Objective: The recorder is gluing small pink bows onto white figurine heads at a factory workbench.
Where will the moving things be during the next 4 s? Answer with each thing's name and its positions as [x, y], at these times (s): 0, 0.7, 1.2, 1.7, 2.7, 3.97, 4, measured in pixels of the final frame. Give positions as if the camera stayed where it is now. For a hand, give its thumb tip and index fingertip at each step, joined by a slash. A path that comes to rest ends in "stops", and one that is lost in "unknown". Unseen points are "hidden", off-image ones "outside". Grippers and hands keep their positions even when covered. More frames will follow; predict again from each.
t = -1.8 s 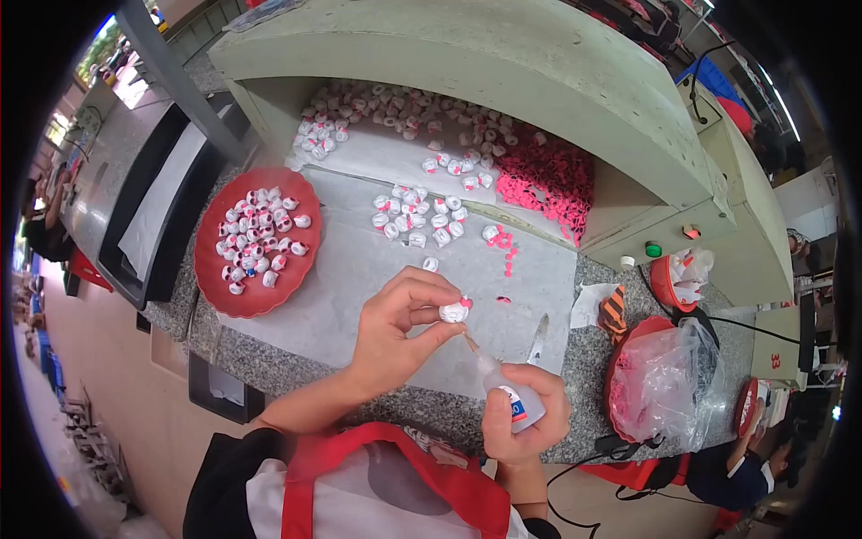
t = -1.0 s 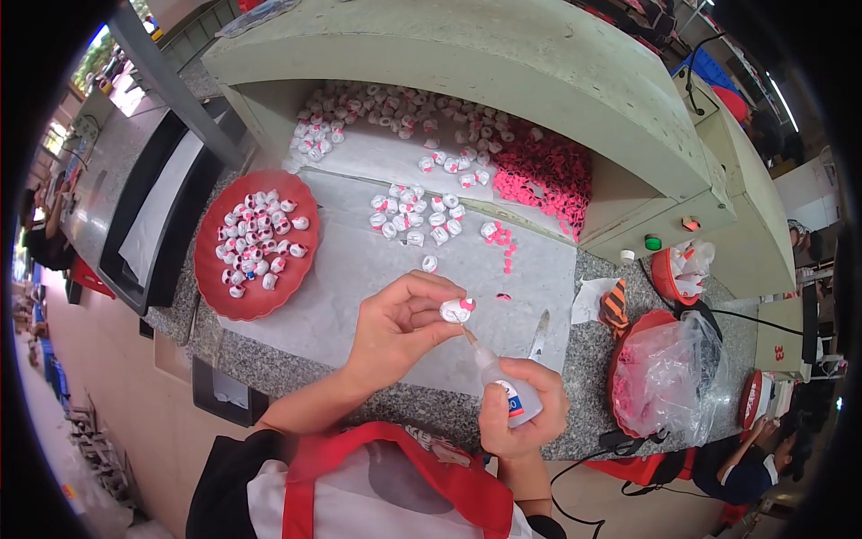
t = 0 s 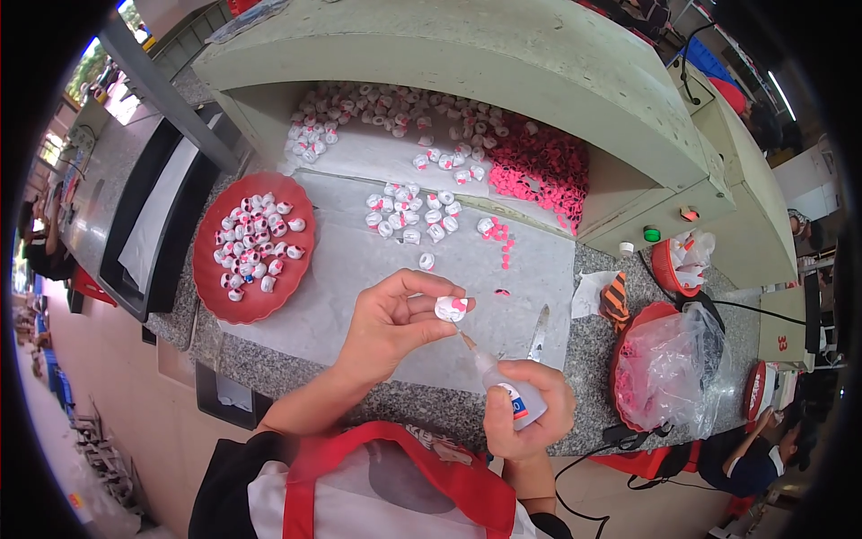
glue bottle: [513, 396] [523, 259] [512, 348] [511, 348] [500, 334] stops
white figurine head: [450, 309] [430, 306] [449, 317] [460, 318] [448, 308] hidden hidden
left hand: [447, 329]/[443, 290] [431, 322]/[429, 290] [444, 330]/[449, 302] [448, 327]/[460, 305] [433, 310]/[447, 288] [425, 271]/[433, 256] [425, 271]/[432, 254]
right hand: [490, 386]/[509, 363] [515, 263]/[528, 261] [461, 330]/[471, 324] [465, 333]/[478, 310] [459, 323]/[467, 311] [466, 329]/[486, 307] [471, 331]/[492, 309]

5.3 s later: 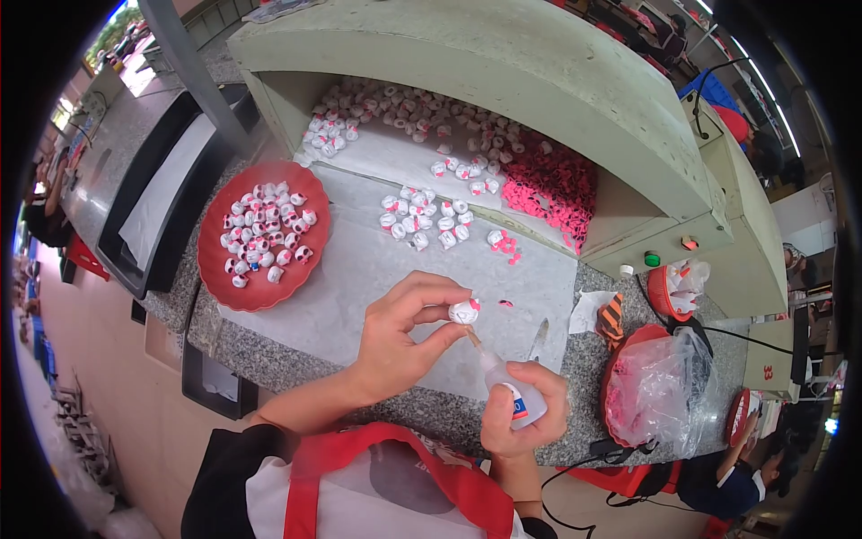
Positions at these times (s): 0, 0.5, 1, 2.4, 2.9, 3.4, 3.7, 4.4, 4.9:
glue bottle: [513, 396] [517, 399] [523, 402] [515, 348] [517, 347] [505, 334] [507, 344] [580, 330] [535, 372]
white figurine head: [463, 311] [463, 311] [460, 310] [459, 313] [467, 319] [462, 308] [456, 307] [478, 330] [478, 340]
white tissue: [587, 311] [587, 311] [587, 311] [587, 311] [587, 311] [587, 311] [587, 311] [592, 308] [496, 337]
small pink bow: hidden hidden hidden [463, 326] [473, 322] [469, 310] [456, 300] hidden hidden
left hand: [460, 327]/[464, 294] [458, 331]/[461, 290] [452, 333]/[457, 293] [455, 325]/[459, 297] [453, 330]/[469, 303] [453, 314]/[465, 294] [438, 302]/[458, 291] [461, 316]/[482, 315] [481, 341]/[497, 337]
right hand: [498, 383]/[521, 365] [501, 385]/[522, 369] [506, 388]/[531, 370] [464, 337]/[474, 327] [469, 332]/[481, 315] [470, 319]/[477, 307] [468, 330]/[476, 310] [574, 325]/[584, 325] [497, 365]/[503, 345]

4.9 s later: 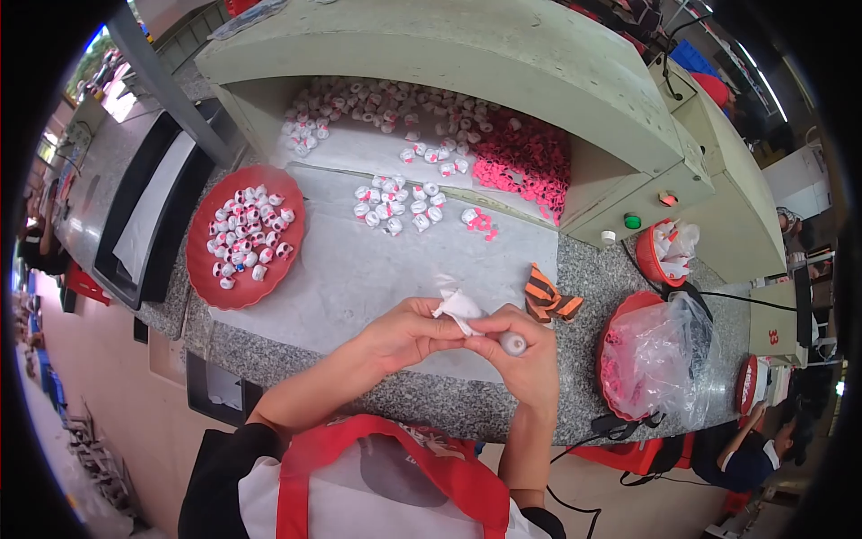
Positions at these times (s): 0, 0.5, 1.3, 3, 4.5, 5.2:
glue bottle: [513, 344] [502, 347] [567, 308] [500, 366] [508, 373] [505, 238]
white figurine head: [453, 317] [460, 321] [286, 216] hidden hidden hidden
white figurine head: [393, 226] [393, 226] [393, 226] [432, 284] [430, 287] [415, 281]
white tissue: [457, 305] [591, 268] stops
orange and black striped cloth: [548, 298] [548, 298] [542, 280] [578, 296] stops
left hand: [455, 317]/[473, 313] [447, 310]/[466, 299] [305, 234]/[306, 216] [429, 304]/[430, 267] [427, 308]/[425, 273] [413, 301]/[415, 272]
right hand: [473, 340]/[478, 319] [457, 337]/[476, 319] [541, 293]/[552, 285] [484, 354]/[500, 333] [491, 357]/[505, 342] [500, 246]/[508, 239]

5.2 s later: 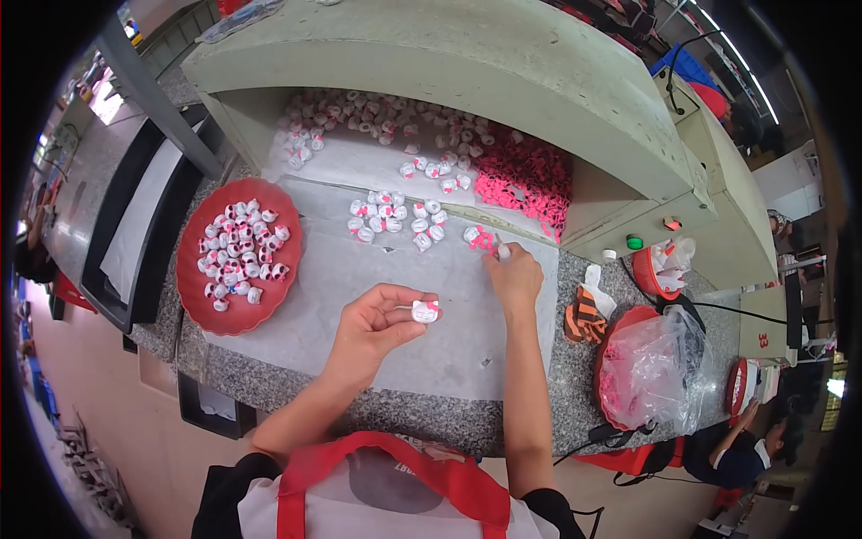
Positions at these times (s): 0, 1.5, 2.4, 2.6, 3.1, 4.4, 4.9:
glue bottle: [504, 252] [493, 343] [485, 331] [481, 332] [491, 344] [466, 337] [530, 384]
white figurine head: [426, 311] [439, 321] [434, 310] [433, 308] [450, 324] hidden hidden
white figurine head: [365, 234] [365, 234] [365, 234] [365, 234] [365, 234] hidden [442, 316]
left hand: [420, 327]/[421, 298] [430, 335]/[439, 303] [428, 318]/[437, 296] [429, 315]/[437, 294] [431, 323]/[438, 304] [369, 237]/[364, 220] [436, 325]/[446, 294]
right hand: [499, 261]/[507, 252] [450, 331]/[462, 319] [441, 324]/[449, 310] [442, 321]/[447, 308] [448, 333]/[464, 311] [437, 333]/[454, 309] [521, 375]/[536, 350]

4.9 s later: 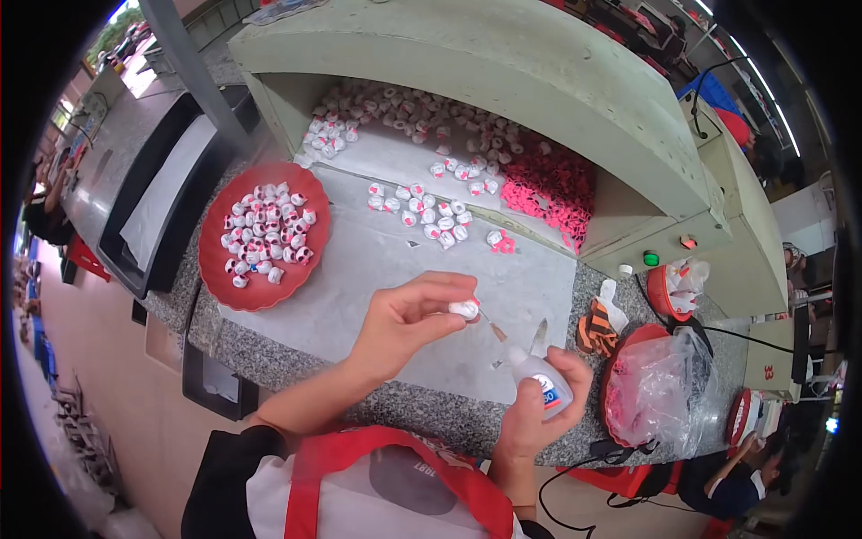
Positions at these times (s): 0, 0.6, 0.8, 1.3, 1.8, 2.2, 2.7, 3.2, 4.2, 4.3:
glue bottle: [541, 385] [525, 391] [523, 389] [522, 392] [523, 395] [519, 385] [515, 259] [509, 285] [506, 344] [507, 344]
white figurine head: [465, 310] [467, 302] [467, 304] [465, 305] [467, 307] [466, 302] [439, 289] [448, 305] [463, 312] [464, 313]
left hand: [457, 319]/[469, 291] [461, 321]/[467, 285] [461, 323]/[465, 285] [457, 323]/[460, 287] [455, 326]/[459, 289] [452, 321]/[459, 284] [433, 309]/[434, 278] [443, 320]/[446, 290] [453, 325]/[463, 298] [454, 326]/[463, 299]
right hand: [534, 376]/[551, 353] [504, 377]/[531, 359] [503, 376]/[529, 358] [502, 379]/[525, 363] [502, 381]/[527, 366] [498, 377]/[522, 353] [511, 263]/[519, 257] [501, 291]/[513, 284] [463, 330]/[477, 313] [465, 331]/[477, 314]

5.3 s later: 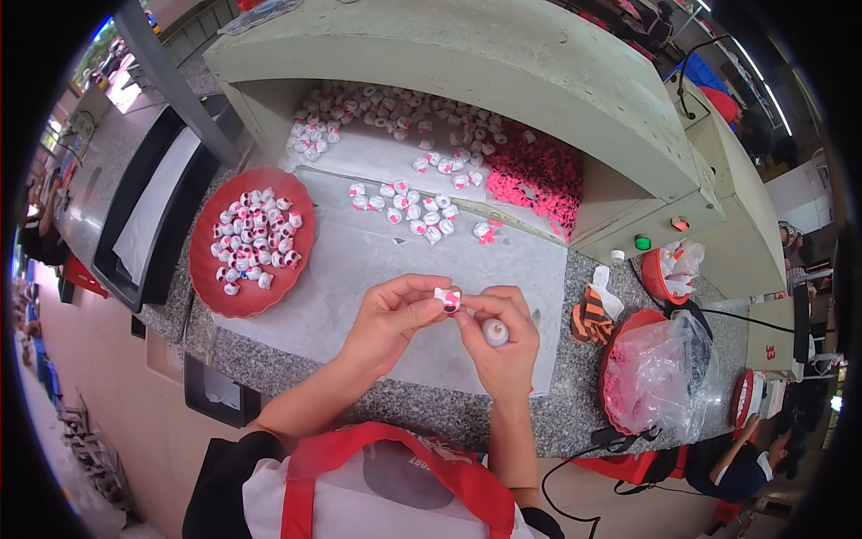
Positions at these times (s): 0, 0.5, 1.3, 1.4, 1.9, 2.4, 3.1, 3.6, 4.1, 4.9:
glue bottle: [496, 333] [504, 339] [560, 359] [586, 373] [606, 382] [578, 400] [478, 324] [541, 348] [518, 402] [511, 398]
white figurine head: [447, 299] [459, 325] [547, 337] [580, 350] [571, 360] [560, 371] hidden hidden hidden hidden
white figurine head: [357, 190] [357, 190] [357, 190] [357, 190] [357, 190] [357, 190] [344, 191] [432, 256] [452, 310] [448, 310]
orange and black striped cloth: [591, 318] [591, 318] [591, 318] [591, 318] [608, 352] [586, 309] stops
left hand: [438, 306]/[447, 284] [443, 334]/[448, 311] [513, 297]/[518, 292] [573, 296]/[572, 286] [606, 346]/[605, 340] [558, 354]/[564, 352] [339, 210]/[341, 195] [420, 266]/[427, 235] [449, 332]/[451, 288] [443, 330]/[448, 294]
right hand: [460, 318]/[473, 299] [459, 338]/[473, 316] [549, 342]/[553, 332] [582, 357]/[586, 340] [596, 363]/[598, 353] [548, 374]/[576, 365] [450, 330]/[470, 309] [532, 350]/[544, 327] [499, 392]/[525, 371] [492, 385]/[514, 368]

